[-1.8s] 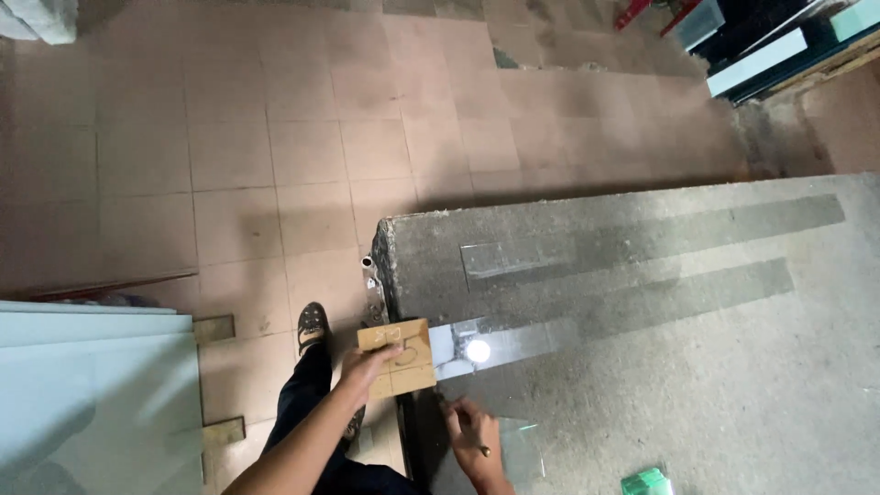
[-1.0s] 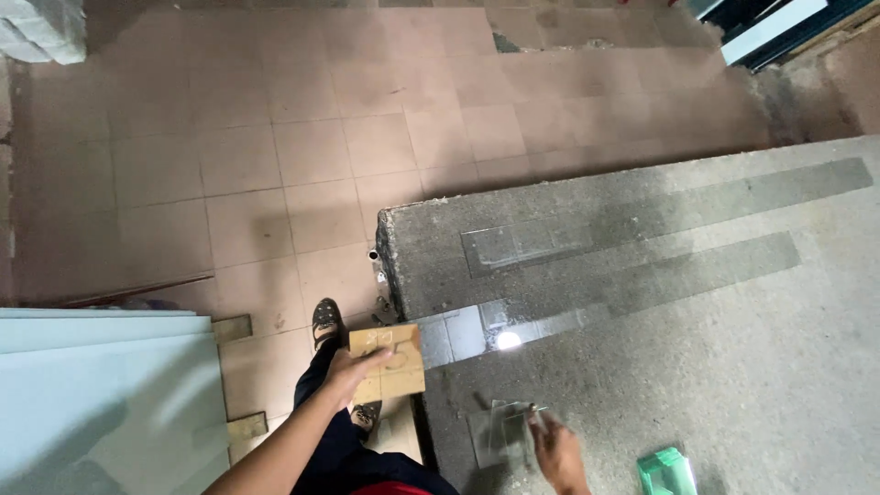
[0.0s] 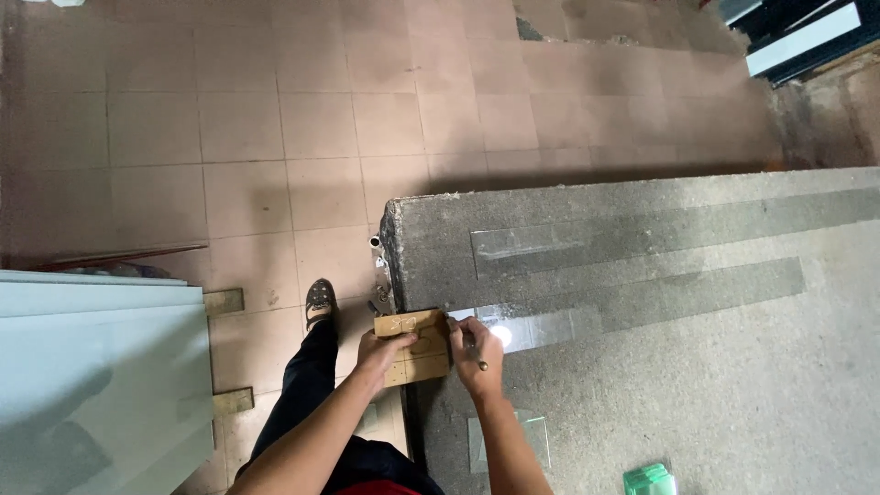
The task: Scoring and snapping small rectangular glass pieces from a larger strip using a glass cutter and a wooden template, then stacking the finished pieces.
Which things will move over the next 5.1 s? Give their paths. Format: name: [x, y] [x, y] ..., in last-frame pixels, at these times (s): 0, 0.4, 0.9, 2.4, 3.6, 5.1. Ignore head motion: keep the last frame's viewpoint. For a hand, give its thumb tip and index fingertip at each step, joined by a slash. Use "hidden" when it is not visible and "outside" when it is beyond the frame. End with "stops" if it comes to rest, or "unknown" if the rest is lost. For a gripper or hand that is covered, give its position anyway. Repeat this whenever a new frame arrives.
wooden template: [411, 346] [411, 346] [387, 412] [396, 339] [376, 409] [406, 342]
pen-style glass cutter: [467, 344] [482, 418] [458, 418] [456, 336] [479, 416] [473, 408]
clear glass strip: [605, 311] [611, 316] [611, 316] [583, 309] [577, 316] [577, 316]
left hand: [416, 337]/[397, 332] [419, 338]/[405, 328] [397, 407]/[395, 390] [397, 331]/[385, 328] [386, 398]/[383, 385] [415, 333]/[405, 326]
right hand: [455, 330]/[452, 333] [463, 394]/[462, 402] [428, 414]/[415, 409] [436, 319]/[439, 325] [453, 421]/[441, 423] [457, 387]/[453, 395]

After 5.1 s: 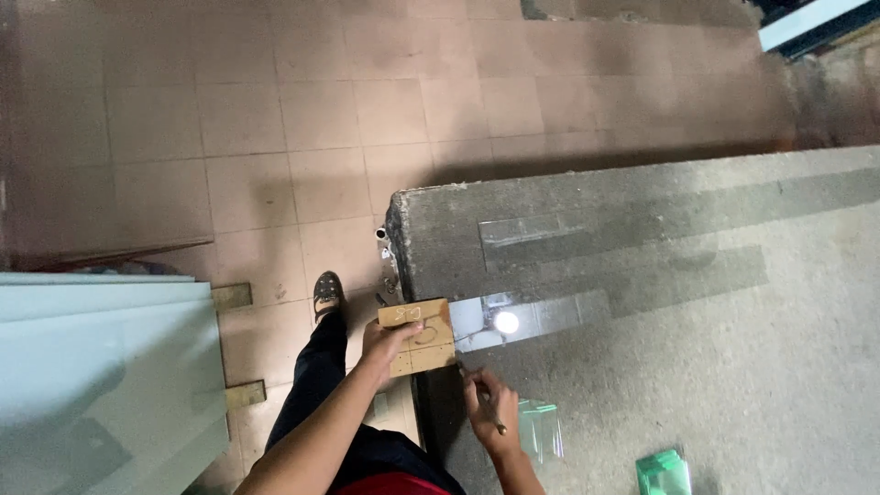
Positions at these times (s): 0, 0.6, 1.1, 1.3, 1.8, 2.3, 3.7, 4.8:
wooden template: [417, 337] [363, 390] [404, 349] [422, 340] [405, 333] [406, 330] [365, 365] [53, 322]
pen-style glass cutter: [485, 403] [444, 407] [575, 419] [575, 398] [484, 324] [462, 333] [555, 422] outside
clear glass strip: [584, 304] [584, 304] [584, 304] [584, 304] [563, 307] [562, 304] [563, 314] [563, 314]
small rectangular glass piece: hidden [392, 400] [530, 438] [526, 437] hidden hidden hidden hidden
left hand: [425, 328]/[415, 320] [373, 381]/[365, 372] [413, 344]/[404, 340] [431, 333]/[413, 323] [410, 325]/[398, 322] [411, 320]/[395, 315] [372, 361]/[370, 351] outside
right hand: [469, 382]/[466, 389] [424, 407]/[414, 394] [560, 417]/[547, 408] [558, 383]/[538, 385] [466, 307]/[465, 313] [450, 321]/[447, 323] [536, 428]/[533, 434] outside

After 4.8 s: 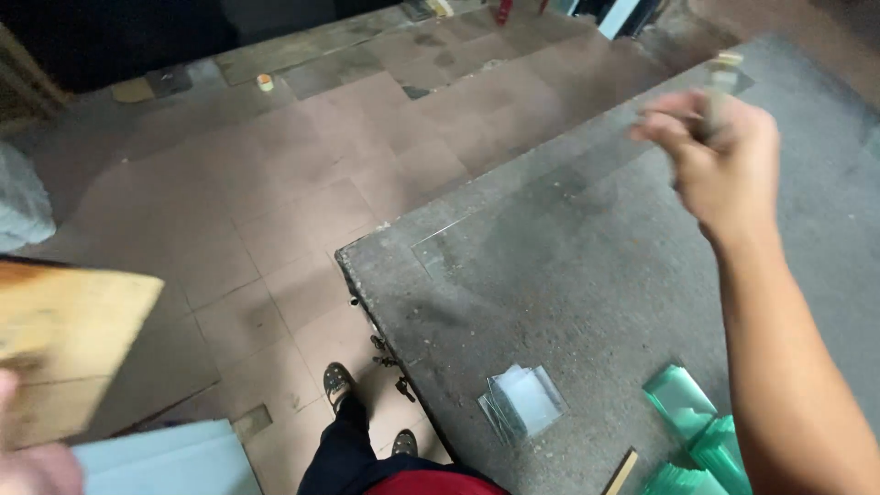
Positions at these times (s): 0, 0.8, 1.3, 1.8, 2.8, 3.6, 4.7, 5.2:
wooden template: [62, 344] [134, 454] [68, 465] [197, 420] [378, 358] [385, 362] [369, 400] [388, 361]
pen-style glass cutter: [716, 99] [531, 282] [328, 311] [348, 304] [459, 335] [424, 342] [528, 408] [503, 352]
clear glass strip: [512, 287] [512, 287] [512, 287] [512, 287] [505, 294] [502, 296] [492, 298] [492, 298]
left hand: [29, 385]/[11, 338] [135, 453]/[113, 450] [54, 458]/[42, 472] unknown
right hand: [645, 126]/[640, 128] [518, 283]/[509, 301] [323, 301]/[322, 309] [341, 307]/[346, 316] [445, 330]/[436, 327] [410, 334]/[410, 340] [512, 406]/[503, 409] [487, 340]/[475, 353]

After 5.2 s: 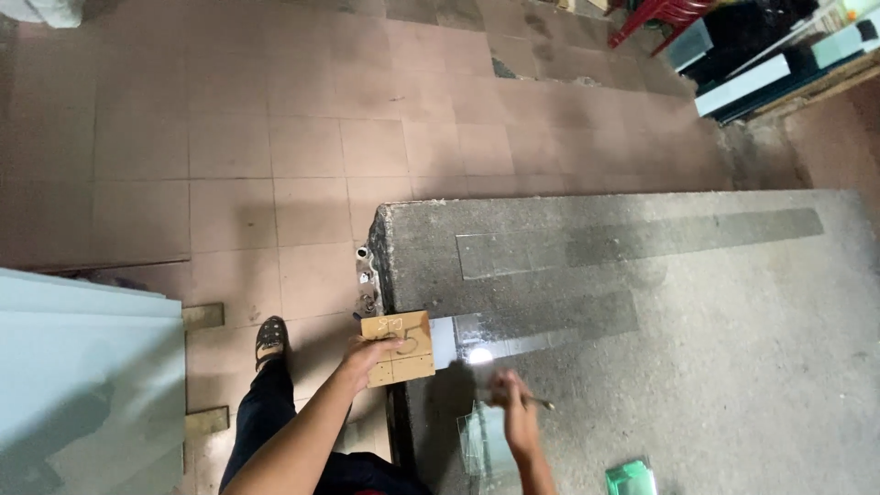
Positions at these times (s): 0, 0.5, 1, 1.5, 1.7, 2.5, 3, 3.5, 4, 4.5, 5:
wooden template: [397, 346] [397, 345] [397, 346] [350, 350] [346, 379] [398, 345] [386, 346] [387, 344] [364, 341] [379, 396] [398, 344]
pen-style glass cutter: [520, 396] [454, 342] [452, 351] [470, 419] [441, 412] [559, 416] [466, 334] [444, 344] [466, 412] [483, 435] [570, 427]
clear glass strip: [523, 330] [510, 329] [512, 326] [516, 326] [516, 326] [516, 326] [487, 328] stops
small rectangular glass piece: hidden hidden hidden hidden [374, 385] [508, 455] hidden hidden hidden hidden hidden
small rectangular glass piece: hidden hidden hidden hidden hidden hidden hidden hidden hidden [444, 429] [504, 449]
left hand: [407, 343]/[396, 340] [403, 341]/[380, 334] [404, 341]/[391, 335] [360, 349]/[355, 344] [353, 375]/[353, 367] [404, 344]/[396, 338] [392, 337]/[380, 336] [389, 338]/[375, 335] [370, 342]/[350, 333] [391, 391]/[375, 379] [405, 340]/[395, 342]
right hand: [510, 377]/[489, 382] [441, 329]/[438, 333] [442, 335]/[440, 342] [456, 413]/[442, 413] [423, 403]/[410, 408] [545, 398]/[521, 397] [446, 317]/[444, 323] [431, 333]/[429, 336] [450, 407]/[442, 412] [463, 423]/[453, 423] [553, 409]/[533, 409]

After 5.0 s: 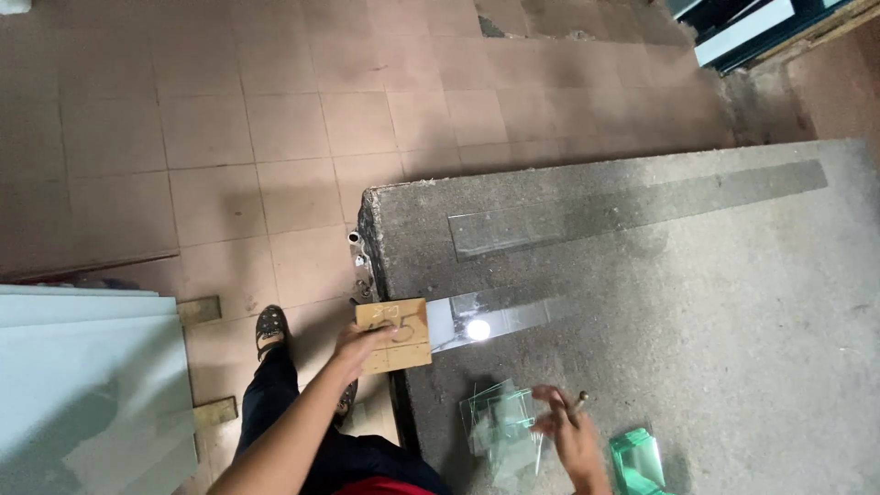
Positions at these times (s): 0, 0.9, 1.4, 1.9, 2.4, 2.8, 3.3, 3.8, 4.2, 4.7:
wooden template: [393, 336] [380, 334] [379, 330] [370, 388] [399, 336] [378, 336] [386, 335] [385, 335] [386, 334] [359, 359]
pen-style glass cutter: [572, 408] [438, 330] [449, 409] [443, 400] [561, 434] [511, 406] [461, 315] [441, 328] [457, 396] [452, 396]
clear glass strip: [481, 316] [455, 318] [472, 319] [472, 319] [472, 319] [472, 319] [451, 323] stops
small rectangular glass piece: hidden hidden hidden [397, 396] [518, 433] hidden hidden hidden hidden hidden
left hand: [400, 332]/[390, 333] [385, 327]/[371, 321] [388, 327]/[377, 326] [375, 382]/[370, 370] [406, 332]/[394, 328] [385, 331]/[377, 327] [389, 324]/[376, 321] [387, 326]/[374, 322] [394, 326]/[383, 319] [365, 356]/[361, 347]
right hand: [554, 392]/[534, 392] [425, 319]/[423, 321] [435, 387]/[429, 391] [419, 395]/[409, 393] [547, 429]/[532, 430] [499, 385]/[479, 393] [446, 300]/[441, 305] [427, 318]/[425, 319] [440, 370]/[436, 371] [437, 393]/[420, 390]

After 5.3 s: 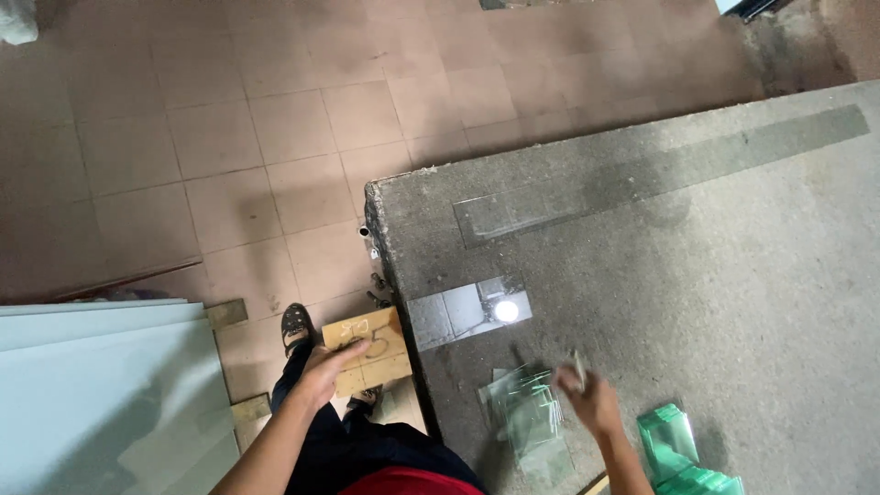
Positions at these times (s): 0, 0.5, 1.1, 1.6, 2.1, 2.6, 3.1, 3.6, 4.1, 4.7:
wooden template: [366, 351] [393, 329] [394, 330] [391, 328] [394, 329] [392, 328] [393, 328] [347, 351] [373, 351] [398, 333]
pen-style glass cutter: [579, 374] [491, 297] [503, 292] [465, 308] [445, 318] [447, 315] [469, 388] [448, 337] [568, 380] [453, 315]
clear glass strip: [470, 311] [448, 311] [447, 312] [435, 315] [437, 314] [437, 313] [441, 317] [441, 317] [441, 317] [426, 318]
small rectangular glass piece: hidden hidden hidden hidden hidden hidden hidden [436, 351] [527, 404] hidden
left hand: [373, 347]/[371, 346] [397, 321]/[384, 328] [401, 317]/[390, 320] [397, 319]/[384, 316] [396, 320]/[383, 315] [395, 321]/[382, 316] [399, 321]/[391, 318] [353, 347]/[353, 344] [377, 350]/[371, 350] [401, 322]/[390, 326]
right hand: [555, 377]/[558, 373] [470, 319]/[501, 303] [498, 289]/[501, 286] [440, 293]/[440, 299] [427, 308]/[430, 312] [430, 309]/[431, 313] [453, 364]/[454, 370] [453, 347]/[448, 339] [546, 386]/[543, 383] [443, 335]/[456, 318]

